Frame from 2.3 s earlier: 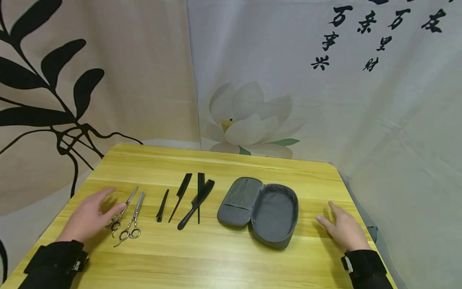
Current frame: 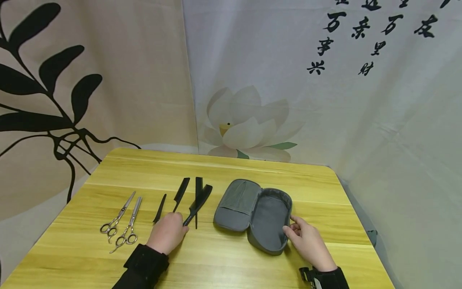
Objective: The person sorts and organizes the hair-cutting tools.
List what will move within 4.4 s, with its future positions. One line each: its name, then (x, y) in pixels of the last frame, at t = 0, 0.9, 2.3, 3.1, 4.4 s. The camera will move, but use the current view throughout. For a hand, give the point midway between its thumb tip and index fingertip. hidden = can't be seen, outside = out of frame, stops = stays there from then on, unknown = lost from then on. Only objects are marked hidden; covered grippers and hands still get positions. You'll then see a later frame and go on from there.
black wide-handled comb: (196, 207) (191, 192) (216, 203) (217, 221) (284, 187)
left hand: (182, 228) (177, 219) (225, 229) (235, 233) (225, 232)
right hand: (284, 221) (282, 219) (237, 230) (235, 235) (285, 210)

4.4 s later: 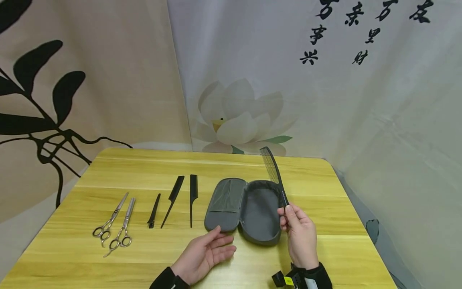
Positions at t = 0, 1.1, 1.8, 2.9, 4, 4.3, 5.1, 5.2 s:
black wide-handled comb: (279, 181) (265, 190) (264, 197) (265, 201) (259, 203) stops
gray zippered case: (243, 210) (240, 202) stops
left hand: (221, 230) (217, 218) (221, 220) stops
right hand: (281, 205) (276, 203) (270, 207) (271, 207) (262, 219) (263, 220) (260, 223) (259, 225)

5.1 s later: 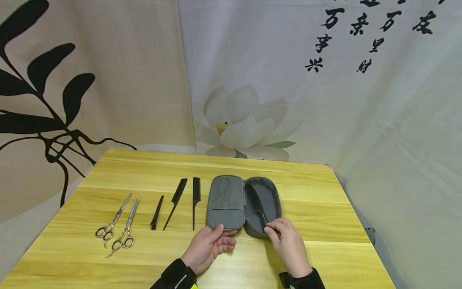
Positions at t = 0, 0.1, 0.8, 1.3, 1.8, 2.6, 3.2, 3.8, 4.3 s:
left hand: (225, 226) (226, 226) (226, 226) (227, 227) (227, 227) (229, 229) (227, 231) (227, 235) (232, 246)

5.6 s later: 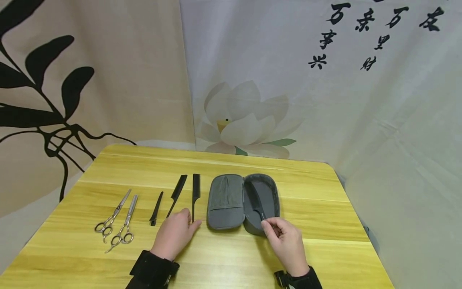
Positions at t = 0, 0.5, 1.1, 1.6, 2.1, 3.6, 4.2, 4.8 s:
black rat-tail comb: (195, 197) (196, 197) (200, 198) (200, 199) (211, 183) (249, 232) (238, 228) (228, 219)
left hand: (193, 224) (191, 222) (184, 222) (180, 223) (194, 214) (234, 227) (219, 217) (206, 209)
right hand: (260, 224) (260, 226) (259, 226) (259, 226) (260, 225) (245, 245) (243, 242) (247, 236)

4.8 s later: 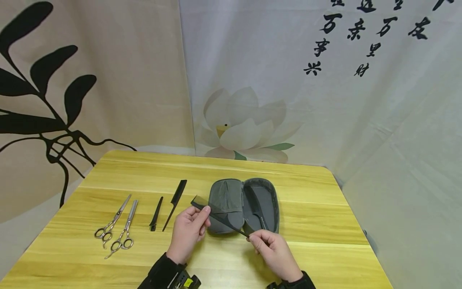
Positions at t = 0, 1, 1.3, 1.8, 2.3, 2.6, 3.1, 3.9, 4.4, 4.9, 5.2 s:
black rat-tail comb: (228, 223) (234, 215) (233, 215) (233, 216) (233, 216) (233, 216) (234, 215) (260, 209) stops
left hand: (206, 213) (201, 207) (205, 210) (212, 215) stops
right hand: (247, 240) (251, 233) (250, 233) (250, 233) (250, 234) (250, 234) (251, 233) (264, 223) (259, 230) (266, 228) (268, 228)

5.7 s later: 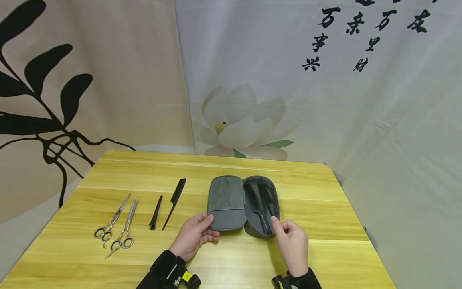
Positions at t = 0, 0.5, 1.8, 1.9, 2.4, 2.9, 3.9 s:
left hand: (212, 216) (212, 216) (203, 210) (199, 208) (170, 209) (165, 219) (164, 222)
right hand: (271, 225) (268, 226) (260, 231) stops

